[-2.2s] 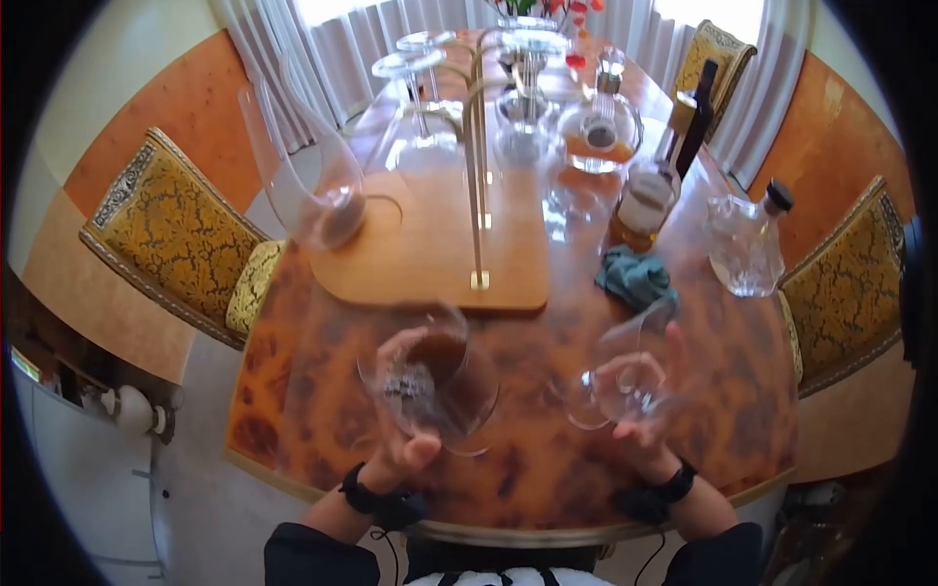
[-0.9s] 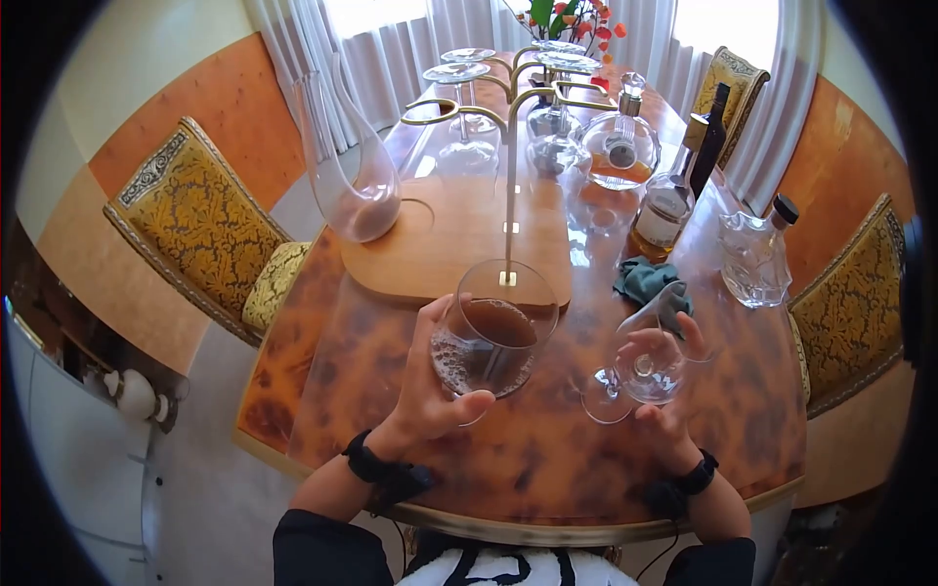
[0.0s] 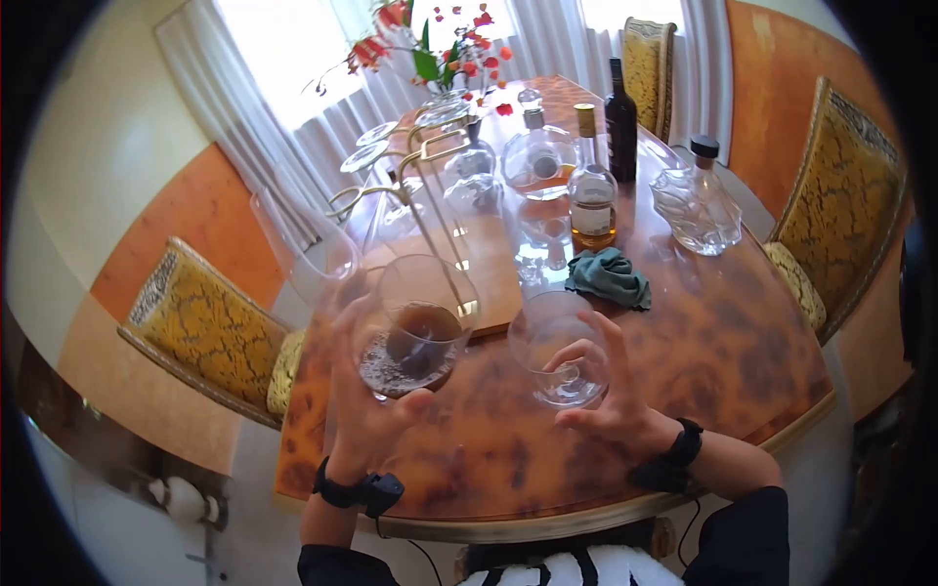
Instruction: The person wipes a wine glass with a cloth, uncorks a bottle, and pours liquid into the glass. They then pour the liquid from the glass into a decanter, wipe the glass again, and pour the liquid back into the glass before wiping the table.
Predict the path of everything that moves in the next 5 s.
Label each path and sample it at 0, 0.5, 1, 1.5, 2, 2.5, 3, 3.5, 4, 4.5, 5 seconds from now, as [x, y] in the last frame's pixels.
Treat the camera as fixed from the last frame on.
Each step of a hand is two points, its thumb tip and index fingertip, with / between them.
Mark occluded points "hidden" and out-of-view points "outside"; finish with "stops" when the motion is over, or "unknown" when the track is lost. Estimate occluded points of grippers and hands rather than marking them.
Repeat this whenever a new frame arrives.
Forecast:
large angular wine glass: [410, 340] [451, 305] [479, 292] [481, 290] [485, 282] [501, 266] [539, 267] [442, 257] [454, 350] [461, 365] [463, 354]
rounded wine glass: [563, 356] [569, 348] [580, 350] [580, 349] [580, 348] [580, 347] [581, 347] [581, 345] [574, 349] [598, 309] [561, 265]
left hand: [431, 391]/[363, 296] [464, 370]/[399, 240] [474, 362]/[443, 223] [481, 355]/[435, 212] [477, 349]/[444, 196] [470, 337]/[468, 168] [477, 313]/[547, 197] [492, 333]/[371, 206] [483, 379]/[419, 304] [483, 409]/[429, 323] [474, 397]/[441, 321]
right hand: [554, 422]/[581, 311] [563, 413]/[589, 305] [566, 412]/[593, 306] [567, 410]/[596, 303] [571, 411]/[594, 304] [569, 410]/[596, 304] [567, 410]/[598, 304] [568, 411]/[599, 302] [582, 403]/[581, 306] [595, 371]/[621, 257] [563, 331]/[581, 200]

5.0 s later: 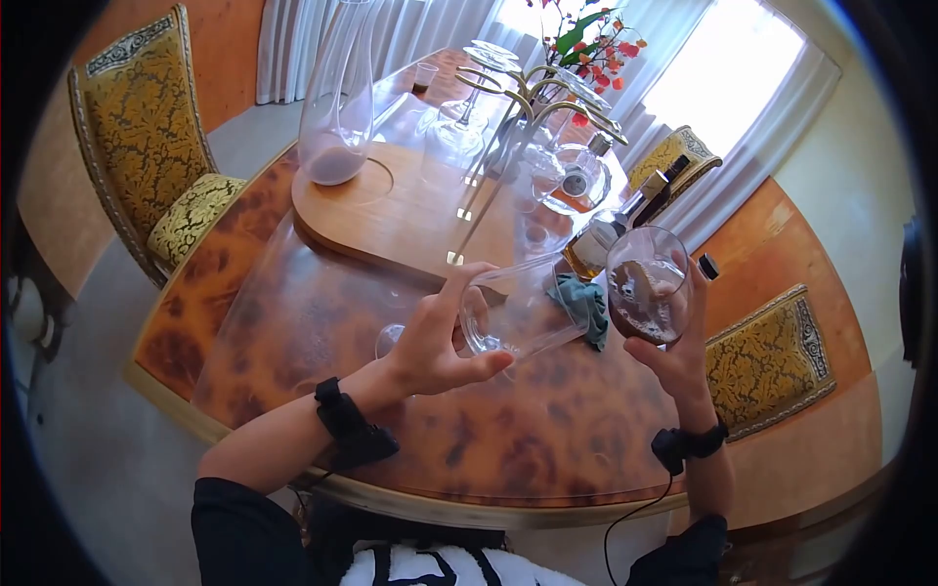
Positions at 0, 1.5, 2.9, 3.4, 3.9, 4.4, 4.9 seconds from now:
large angular wine glass: [510, 312] [512, 324] [464, 269] [460, 261] [468, 268] stops
rounded wine glass: [648, 290] [659, 251] [581, 333] stops
left hand: [511, 363]/[490, 264] [510, 369]/[495, 274] [456, 302]/[444, 248] [451, 292]/[446, 247] [460, 303]/[451, 250] [465, 306]/[455, 246] [468, 308]/[456, 247]
right hand: [626, 342]/[677, 254] [650, 299]/[694, 189] [651, 389]/[652, 334] outside [790, 582]/outside unknown

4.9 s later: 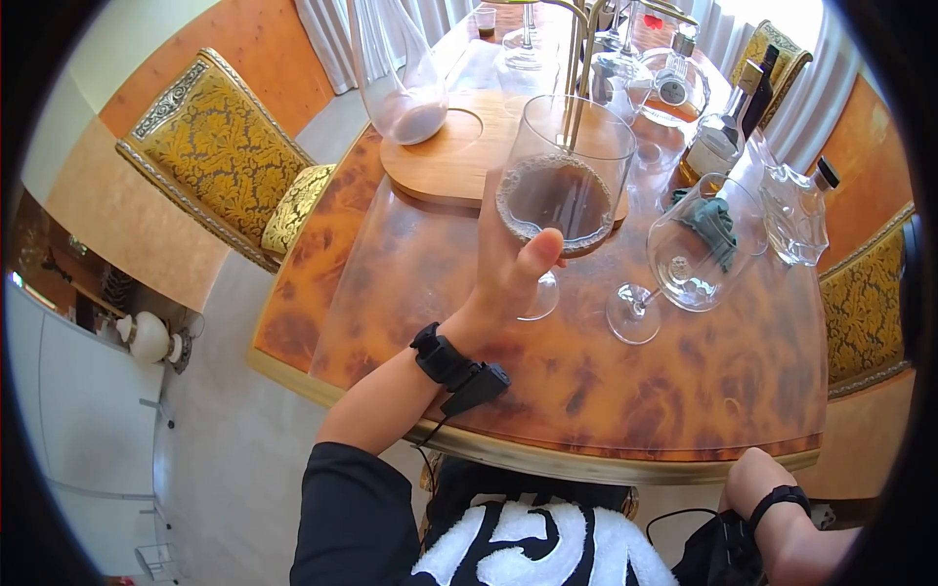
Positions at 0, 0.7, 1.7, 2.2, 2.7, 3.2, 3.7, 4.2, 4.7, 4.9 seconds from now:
large angular wine glass: [560, 193] [570, 204] [665, 134] [678, 138] [705, 119] [700, 101] [732, 111] [776, 134] [622, 55] [573, 122]
rounded wine glass: [698, 252] [700, 251] [659, 243] [661, 240] [661, 239] [664, 238] [669, 242] [673, 245] [688, 252] [700, 249]
left hand: [555, 234]/[544, 172] [572, 261]/[541, 164] [683, 222]/[611, 38] [667, 216]/[655, 39] [696, 200]/[685, 8] [669, 180]/outside [661, 134]/[784, 22] [713, 142]/[828, 91] [671, 151]/outside [598, 181]/[516, 81]

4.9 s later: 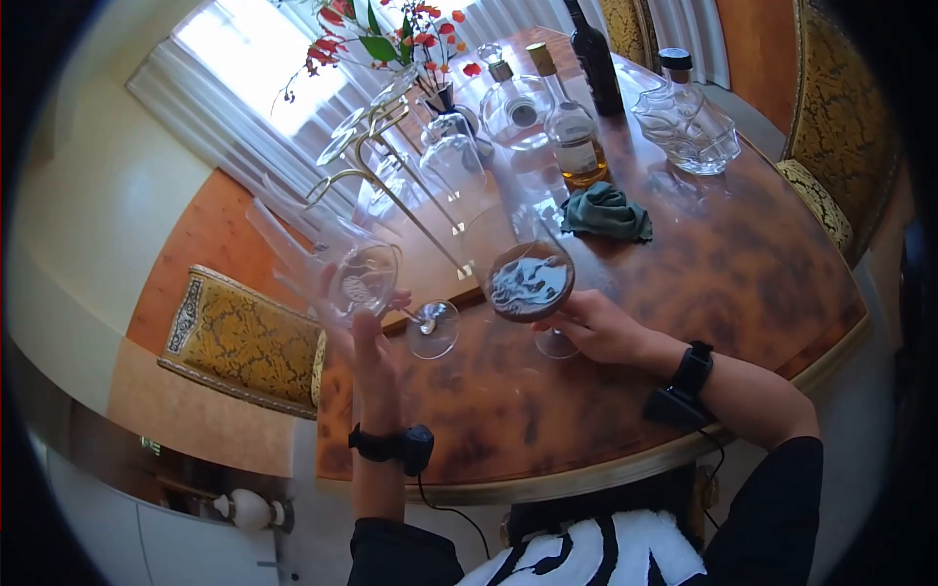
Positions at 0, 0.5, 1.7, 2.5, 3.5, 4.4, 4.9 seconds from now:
large angular wine glass: [356, 275] [372, 311] [336, 312] [340, 303] [359, 311] [337, 327] [343, 311]
teal cloth: [605, 214] [605, 214] [491, 356] [491, 372] [480, 363] [492, 373] [521, 423]
left hand: [357, 315]/[331, 263] [380, 330]/[349, 295] [353, 324]/[325, 305] [315, 336]/[360, 290] [329, 346]/[367, 290] [318, 370]/[350, 297] [337, 346]/[341, 299]
right hand: [545, 317]/[533, 309] [591, 284]/[571, 252] [476, 382]/[456, 346] [484, 387]/[440, 368] [474, 386]/[444, 370] [463, 351]/[459, 352] [562, 415]/[549, 347]

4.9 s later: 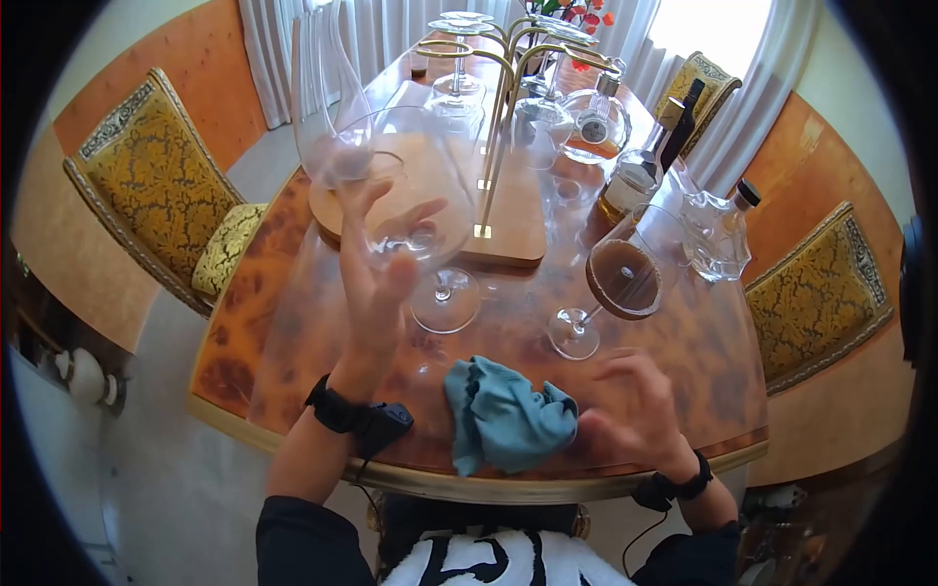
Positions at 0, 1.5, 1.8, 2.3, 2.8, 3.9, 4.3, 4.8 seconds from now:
large angular wine glass: [413, 205] [453, 216] [449, 213] [460, 219] [477, 230] [487, 243] [496, 250] [498, 260]
rounded wine glass: [630, 272] [629, 215] [627, 215] [612, 225] [599, 235] [602, 223] [596, 218] [585, 224]
left hand: [406, 253]/[393, 187] [475, 262]/[427, 195] [470, 254]/[429, 194] [476, 258]/[440, 196] [489, 273]/[450, 204] [501, 300]/[456, 203] [505, 306]/[461, 211] [510, 310]/[462, 221]
right hand: [582, 429]/[600, 360] [587, 268]/[582, 258] [591, 271]/[583, 261] [582, 283]/[575, 275] [571, 293]/[564, 284] [589, 281]/[623, 188] [598, 279]/[624, 167] [596, 284]/[611, 175]

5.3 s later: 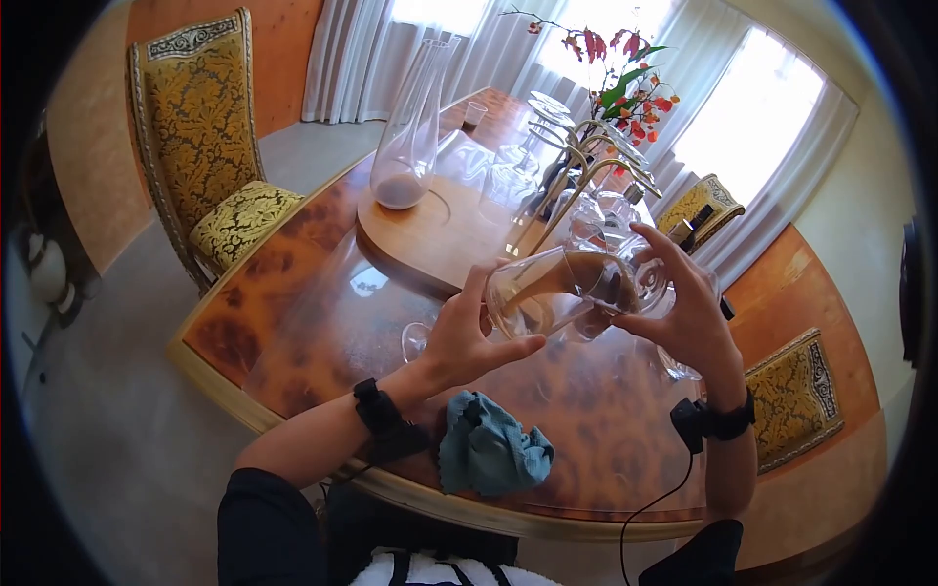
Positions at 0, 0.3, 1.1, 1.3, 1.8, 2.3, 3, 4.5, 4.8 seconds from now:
large angular wine glass: [528, 305] [523, 301] [524, 305] [523, 306] [527, 302] [506, 271] stops
rounded wine glass: [610, 278] [605, 247] [585, 241] [594, 243] [642, 250] [639, 299] [628, 295] stops
teal cloth: [492, 445] [492, 445] [492, 445] [492, 445] [492, 445] [492, 445] [492, 445] [545, 385] [568, 364]
clear faceted bottle with black cap: [680, 356] [680, 356] [680, 356] [680, 356] [680, 356] [680, 356] [680, 356] [670, 364] [654, 414]
left hand: [535, 344]/[509, 267] [542, 341]/[501, 258] [548, 356]/[505, 270] [549, 356]/[506, 271] [544, 348]/[504, 271] [534, 316]/[488, 247] [519, 307]/[491, 250] [523, 392]/[567, 383] [559, 380]/[590, 352]
right hand: [617, 321]/[634, 225] [620, 301]/[616, 186] [622, 281]/[578, 178] [625, 282]/[589, 181] [670, 292]/[656, 204] [622, 316]/[651, 288] [603, 310]/[643, 292] [699, 339]/[702, 341] [690, 391]/[687, 386]

